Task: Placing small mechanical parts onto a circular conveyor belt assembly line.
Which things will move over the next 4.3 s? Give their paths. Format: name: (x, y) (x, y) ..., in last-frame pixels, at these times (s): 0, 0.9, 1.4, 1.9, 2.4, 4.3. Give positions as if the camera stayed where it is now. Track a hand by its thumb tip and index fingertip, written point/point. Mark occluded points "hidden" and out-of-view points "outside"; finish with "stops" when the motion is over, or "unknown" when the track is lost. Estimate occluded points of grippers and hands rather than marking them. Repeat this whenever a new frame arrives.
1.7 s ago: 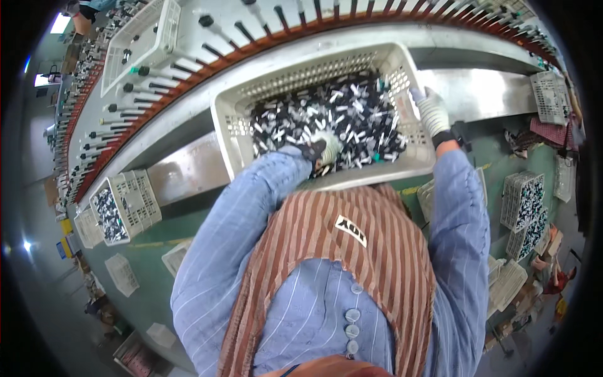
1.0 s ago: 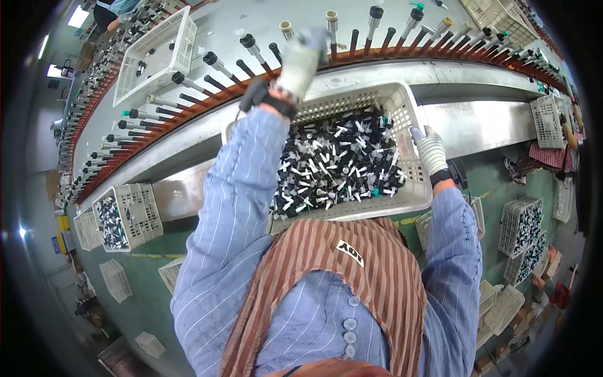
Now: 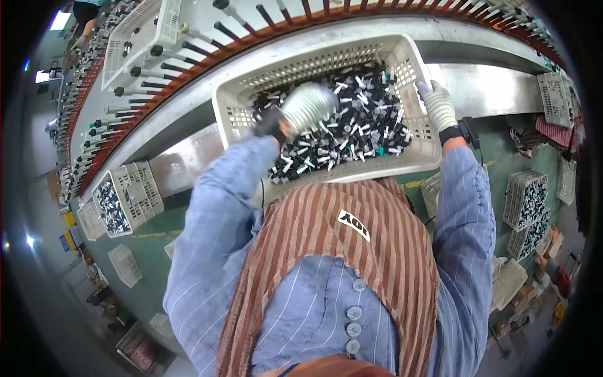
left hand: (301, 102)/(308, 100) outside outside (327, 155)/(329, 148) (299, 156)/(303, 147) (209, 22)/(202, 28)
right hand: (412, 77)/(421, 77) (417, 88)/(430, 87) (417, 86)/(427, 86) (418, 83)/(429, 82) (413, 82)/(424, 80) (420, 86)/(427, 88)

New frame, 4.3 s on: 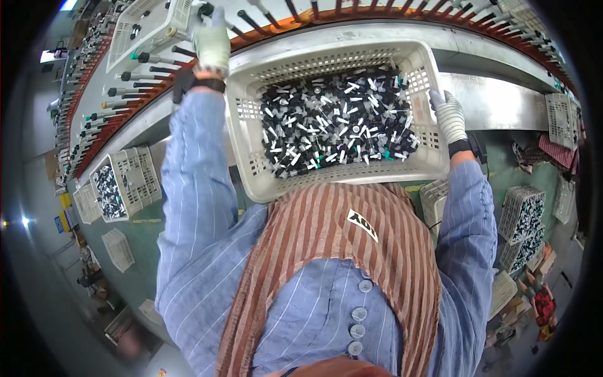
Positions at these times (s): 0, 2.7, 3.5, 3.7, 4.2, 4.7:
black pump part with white stem: hidden (341, 103) outside outside outside outside
left hand: (226, 9)/(218, 14) (231, 86)/(220, 75) (235, 82)/(226, 74) (237, 80)/(228, 71) (240, 79)/(232, 71) (268, 82)/(271, 84)
right hand: (431, 92)/(437, 95) (341, 110)/(345, 106) outside outside (287, 110)/(279, 103) (308, 92)/(303, 88)

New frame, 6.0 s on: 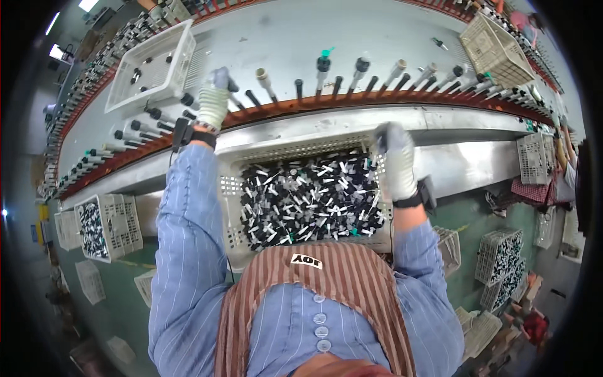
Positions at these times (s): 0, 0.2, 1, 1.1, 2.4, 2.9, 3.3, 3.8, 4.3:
black pump part with white stem: (224, 79) (213, 86) hidden hidden hidden hidden hidden hidden hidden
black pump part with white stem: (382, 139) (412, 69) (314, 66) (314, 66) hidden hidden hidden hidden hidden
black pump part with white stem: hidden hidden hidden hidden (431, 57) (379, 59) (379, 59) (379, 59) hidden
black pump part with white stem: hidden hidden hidden hidden hidden (363, 60) (334, 62) hidden hidden
black pump part with white stem: hidden hidden hidden hidden hidden (313, 172) (280, 66) (369, 61) (384, 54)
left hand: (223, 68)/(234, 86) (211, 74)/(220, 89) (279, 185)/(281, 182) (278, 193)/(280, 190) (311, 194)/(311, 199) (313, 162)/(317, 170) (274, 59)/(284, 66) (365, 46)/(370, 58) (386, 46)/(383, 60)
right hand: (391, 126)/(378, 137) (422, 60)/(406, 64) (331, 93)/(333, 85) (320, 133)/(319, 127) (443, 48)/(424, 52) (358, 47)/(359, 62) (382, 125)/(383, 112) (394, 150)/(399, 144) (396, 153)/(398, 150)

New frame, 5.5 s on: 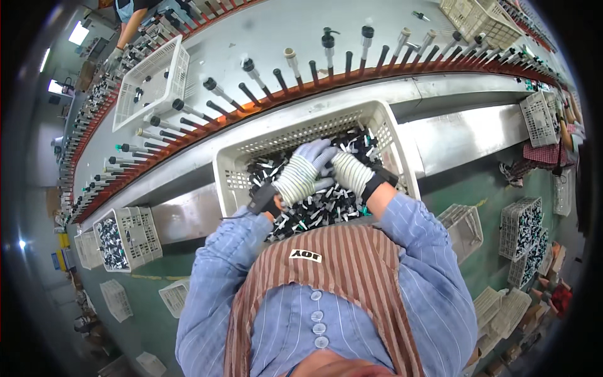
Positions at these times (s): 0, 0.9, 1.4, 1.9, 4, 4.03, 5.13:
black pump part with white stem: hidden (349, 41) (304, 54) (270, 61) hidden hidden hidden
black pump part with white stem: hidden hidden hidden hidden (311, 165) (310, 164) (215, 87)
black pump part with white stem: hidden hidden hidden hidden (345, 156) (345, 157) (344, 112)
left hand: (329, 171)/(333, 147) (346, 27)/(353, 37) (301, 33)/(312, 41) (265, 51)/(274, 51) (306, 150)/(310, 154) (306, 149)/(310, 153) (222, 93)/(224, 90)
right hand: (325, 164)/(320, 159) (398, 154)/(404, 149) (373, 155)/(370, 154) (355, 152)/(358, 151) (345, 157)/(341, 149) (342, 157)/(340, 150) (340, 109)/(333, 99)

